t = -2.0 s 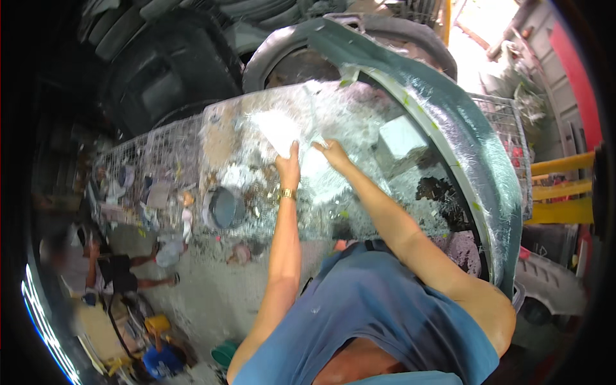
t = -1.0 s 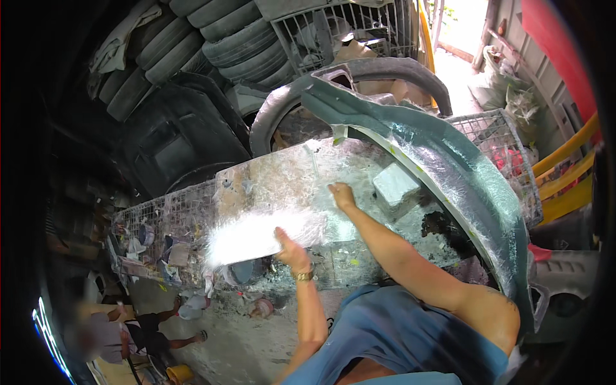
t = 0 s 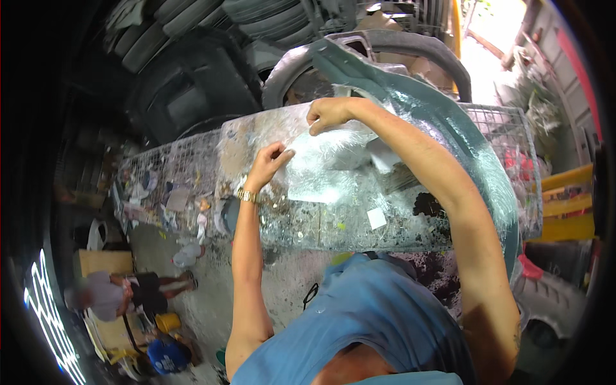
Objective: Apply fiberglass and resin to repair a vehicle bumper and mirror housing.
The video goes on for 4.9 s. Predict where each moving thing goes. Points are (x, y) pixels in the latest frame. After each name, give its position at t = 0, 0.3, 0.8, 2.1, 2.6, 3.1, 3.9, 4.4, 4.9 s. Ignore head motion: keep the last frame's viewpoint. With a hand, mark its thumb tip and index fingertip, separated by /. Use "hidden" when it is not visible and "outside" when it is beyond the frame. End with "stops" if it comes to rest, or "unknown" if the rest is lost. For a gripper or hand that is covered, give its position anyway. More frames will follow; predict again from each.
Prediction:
large white fiberglass mat sheet: (327, 154) (314, 122) (296, 155) (301, 163) stops
narrow fiberglass mat strip: hidden (331, 83) (374, 66) (376, 90) (373, 98) (375, 99) (367, 98) (370, 95) (374, 89)
left hand: (291, 153)/(284, 159) (284, 89)/(280, 98) (294, 125)/(291, 131) (329, 100)/(330, 94) (339, 95)/(340, 92) (348, 93)/(345, 93) (355, 95)/(353, 95) (349, 91)/(352, 90) (339, 60)/(348, 52)
right hand: (313, 136)/(322, 131) (313, 72)/(317, 68) (395, 82)/(393, 77) (401, 108)/(399, 104) (398, 122)/(393, 118) (406, 104)/(399, 101) (380, 102)/(379, 103) (383, 111)/(381, 110) (369, 81)/(369, 72)

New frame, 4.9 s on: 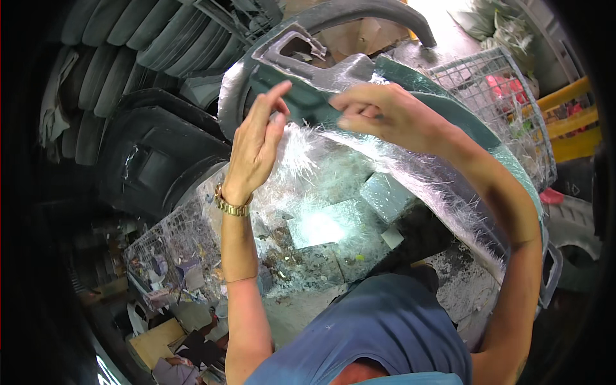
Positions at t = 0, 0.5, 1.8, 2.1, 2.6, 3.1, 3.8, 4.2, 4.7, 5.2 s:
narrow fiberglass mat strip: (351, 141) (307, 128) (301, 133) (296, 134) (319, 125) hidden hidden (350, 119) stops
small fiberglass tuft: hidden hidden (283, 171) (282, 110) (304, 122) (306, 123) (305, 121) (310, 114) stops
left hand: (283, 117)/(290, 93) (284, 130)/(279, 128) (277, 181)/(277, 177) (273, 134)/(271, 127) (301, 143)/(301, 134) (303, 148)/(303, 140) (307, 145)/(308, 135) (314, 151)/(306, 128) (312, 151)/(309, 130) (294, 188)/(295, 186)
right hand: (341, 133)/(333, 112) (298, 126)/(298, 110) (314, 130)/(313, 126) (291, 114)/(284, 105) (305, 122)/(302, 121) (308, 124)/(303, 123) (312, 124)/(296, 127) (315, 101)/(290, 98) (305, 120)/(286, 113) (342, 237)/(335, 228)

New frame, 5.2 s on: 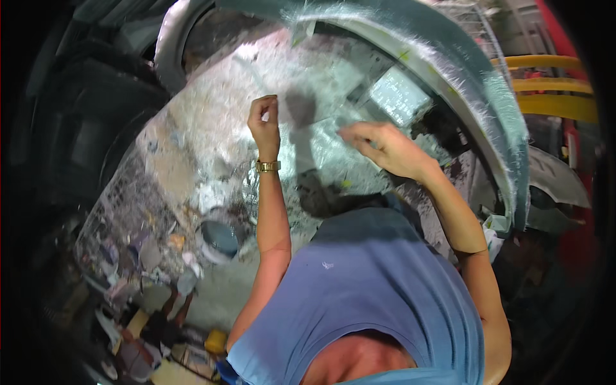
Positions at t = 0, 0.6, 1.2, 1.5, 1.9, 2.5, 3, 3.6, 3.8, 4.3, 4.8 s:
large white fiberglass mat sheet: (231, 125) (271, 124) (265, 129) (294, 73) (431, 7) (445, 26) (359, 7) (227, 108) (213, 162) (245, 253) (261, 162)
frayed fiberglass mat patch: hidden hidden hidden hidden hidden hidden hidden hidden (289, 143) (262, 136) (309, 150)
left hand: (277, 102)/(277, 100) (287, 165)/(281, 153) (279, 146)/(286, 137) (337, 79)/(324, 80) (515, 24)/(500, 10) (497, 17)/(475, 10) outside (233, 123)/(227, 122) (228, 179)/(229, 178) (253, 282)/(252, 277) (272, 159)/(261, 149)
right hand: (361, 140)/(349, 133) (317, 163)/(321, 157) (307, 137)/(308, 123) (392, 76)/(379, 61) (541, 54)/(529, 38) (515, 35)/(502, 29) (490, 43)/outside (262, 120)/(248, 101) (232, 155)/(224, 146) (221, 113)/(227, 115) (252, 104)/(244, 130)

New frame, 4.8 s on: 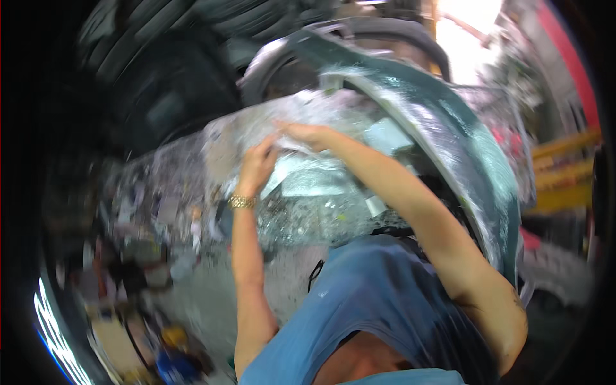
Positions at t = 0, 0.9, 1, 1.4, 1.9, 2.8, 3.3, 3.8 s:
large white fiberglass mat sheet: (279, 171) (301, 191) (301, 193) (300, 196) (303, 191) (440, 69) (428, 84) (417, 91)
frayed fiberglass mat patch: (296, 144) (450, 113) (448, 114) (452, 114) (451, 113) (484, 123) stops
left hand: (276, 149)/(274, 143) (289, 172)/(291, 171) (289, 174)/(291, 174) (290, 181)/(292, 180) (289, 181)/(292, 172) (422, 58)/(422, 56) (410, 68)/(409, 65) (397, 69)/(396, 68)
right hand: (277, 113)/(271, 133) (460, 112)/(465, 107) (459, 113)/(464, 109) (461, 111)/(458, 104) (453, 129)/(444, 115) (467, 62)/(467, 56) (446, 81)/(446, 78) (440, 93)/(442, 87)

